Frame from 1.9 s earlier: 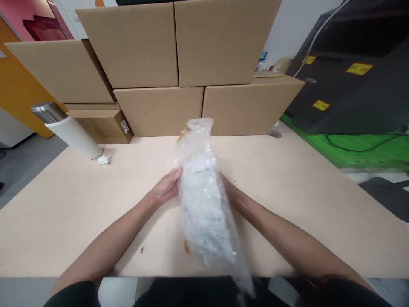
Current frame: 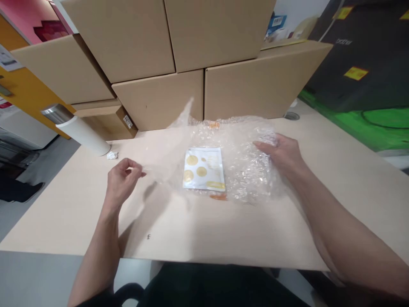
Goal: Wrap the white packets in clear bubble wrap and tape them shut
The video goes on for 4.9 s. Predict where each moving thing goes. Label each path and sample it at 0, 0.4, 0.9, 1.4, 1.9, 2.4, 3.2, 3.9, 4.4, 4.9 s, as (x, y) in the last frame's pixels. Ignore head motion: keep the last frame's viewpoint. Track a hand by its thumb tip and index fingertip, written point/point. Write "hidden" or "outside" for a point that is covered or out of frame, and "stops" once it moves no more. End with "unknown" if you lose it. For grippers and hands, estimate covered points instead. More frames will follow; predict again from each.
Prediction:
white packet with yellow circles: (204, 169) (204, 169) (197, 167) (167, 173) (166, 171) (202, 162) (221, 166) (252, 159) (258, 190) (200, 166)
clear bubble wrap sheet with orange tape: (214, 159) (214, 163) (222, 164) (222, 164) (219, 164) (224, 158) (232, 160) (247, 155) (249, 189) (203, 170)
left hand: (143, 169)/(142, 171) (172, 174)/(173, 171) (184, 171)/(179, 163) (154, 177)/(155, 174) (156, 174)/(151, 178) (208, 168)/(212, 173) (201, 153)/(198, 148) (269, 179)/(265, 167) (226, 159)/(230, 141) unknown
right hand: (252, 142)/(259, 143) (260, 140)/(258, 134) (214, 168)/(215, 160) (185, 175)/(182, 173) (168, 178)/(173, 179) (209, 165)/(208, 173) (223, 156)/(216, 164) (261, 144)/(263, 146) (259, 161)/(250, 156) (207, 153)/(209, 144)

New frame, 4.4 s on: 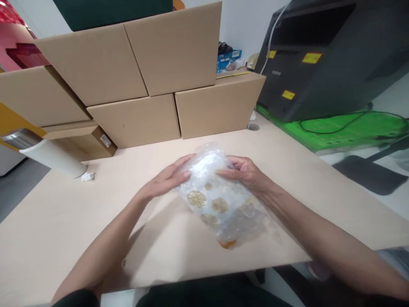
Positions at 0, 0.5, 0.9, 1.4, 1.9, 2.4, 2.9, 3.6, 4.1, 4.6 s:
white packet with yellow circles: (216, 198) (178, 180) (177, 181) (179, 181) (177, 181) (183, 182) (183, 182) (174, 177) (173, 178) (174, 175)
clear bubble wrap sheet with orange tape: (220, 197) (182, 183) (181, 186) (183, 185) (181, 186) (187, 186) (187, 186) (177, 180) (177, 184) (180, 181)
right hand: (218, 172)/(214, 168) (183, 167)/(185, 158) (186, 196)/(183, 166) (188, 197)/(182, 166) (186, 195)/(182, 167) (183, 186)/(183, 164) (189, 173)/(189, 161) (194, 166)/(192, 166) (190, 175)/(190, 175) (190, 176)/(188, 175)

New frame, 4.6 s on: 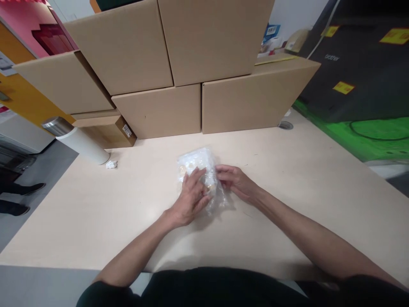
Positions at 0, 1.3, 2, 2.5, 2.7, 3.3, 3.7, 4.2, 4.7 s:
white packet with yellow circles: (197, 173) (172, 179) (172, 179) (162, 185) (163, 187) (163, 187) (161, 182) (193, 178) (192, 182)
clear bubble wrap sheet with orange tape: (202, 179) (198, 169) (183, 171) (199, 173) (209, 176) (206, 177) (203, 176) (215, 171) (215, 173)
left hand: (209, 197)/(206, 197) (179, 198)/(182, 190) (156, 185)/(156, 189) (150, 185)/(144, 191) (150, 187)/(143, 193) (147, 188)/(139, 185) (148, 177)/(152, 186) (205, 186)/(205, 184) (176, 173)/(170, 168)
right hand: (215, 176)/(211, 174) (219, 167)/(224, 168) (218, 171)/(222, 171) (237, 171)/(239, 170) (251, 174)/(252, 172) (179, 190)/(175, 184) (165, 188)/(167, 195) (212, 178)/(209, 179) (196, 180)/(205, 190)

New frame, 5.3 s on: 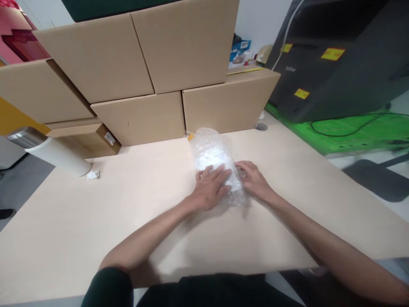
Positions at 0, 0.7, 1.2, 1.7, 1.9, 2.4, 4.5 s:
white packet with yellow circles: (215, 173) (216, 184) (199, 192) (189, 178) (189, 180) (189, 180) (175, 190)
clear bubble wrap sheet with orange tape: (215, 168) (215, 179) (202, 198) (191, 184) stops
left hand: (228, 187)/(230, 172) (217, 180)/(219, 162) (149, 166)/(185, 167) (179, 174)/(163, 158) (182, 182)/(176, 163) (182, 199)/(175, 165) (158, 196)/(164, 178)
right hand: (231, 174)/(229, 167) (213, 166)/(213, 160) (196, 165)/(197, 165) (192, 170)/(188, 159) (192, 190)/(189, 163) (197, 197)/(188, 163) (191, 192)/(194, 165)

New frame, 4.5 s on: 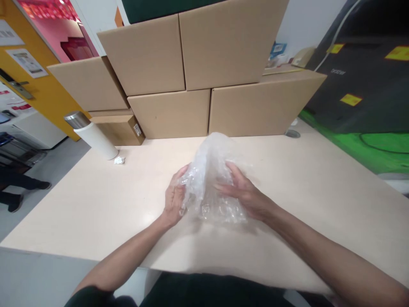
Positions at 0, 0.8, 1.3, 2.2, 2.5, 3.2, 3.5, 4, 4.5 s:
white packet with yellow circles: (194, 183) (185, 180) (187, 182) (155, 186) (154, 190) (153, 192) (155, 187) (191, 187) (195, 183)
clear bubble wrap sheet with orange tape: (211, 181) (212, 177) (203, 178) (207, 181) (206, 181) (205, 180) (203, 177) (214, 175) (214, 178)
left hand: (181, 183)/(186, 168) (148, 187)/(145, 184) (168, 186)/(168, 191) (140, 188)/(135, 194) (136, 194)/(133, 200) (138, 196)/(134, 193) (142, 182)/(147, 188) (201, 191)/(201, 190) (176, 173)/(172, 167)
right hand: (216, 183)/(218, 161) (237, 183)/(240, 181) (236, 183)/(242, 182) (240, 181)/(243, 172) (241, 180)/(246, 171) (163, 198)/(160, 190) (165, 186)/(163, 197) (206, 178)/(201, 171) unknown

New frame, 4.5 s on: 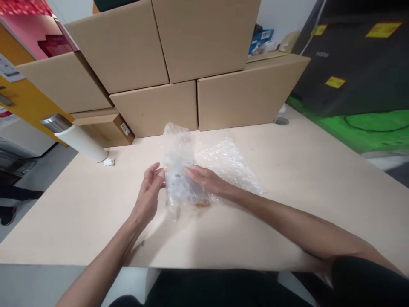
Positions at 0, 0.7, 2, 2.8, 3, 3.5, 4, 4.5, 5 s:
white packet with yellow circles: (185, 179) (223, 168) (199, 176) (200, 175) (202, 178) (202, 177) (199, 176) (199, 175) (202, 175)
clear bubble wrap sheet with orange tape: (204, 172) (223, 162) (203, 181) (206, 184) (206, 184) (207, 183) (203, 183) (202, 181) (206, 180)
left hand: (164, 170)/(162, 165) (245, 187)/(242, 174) (187, 162)/(176, 155) unknown

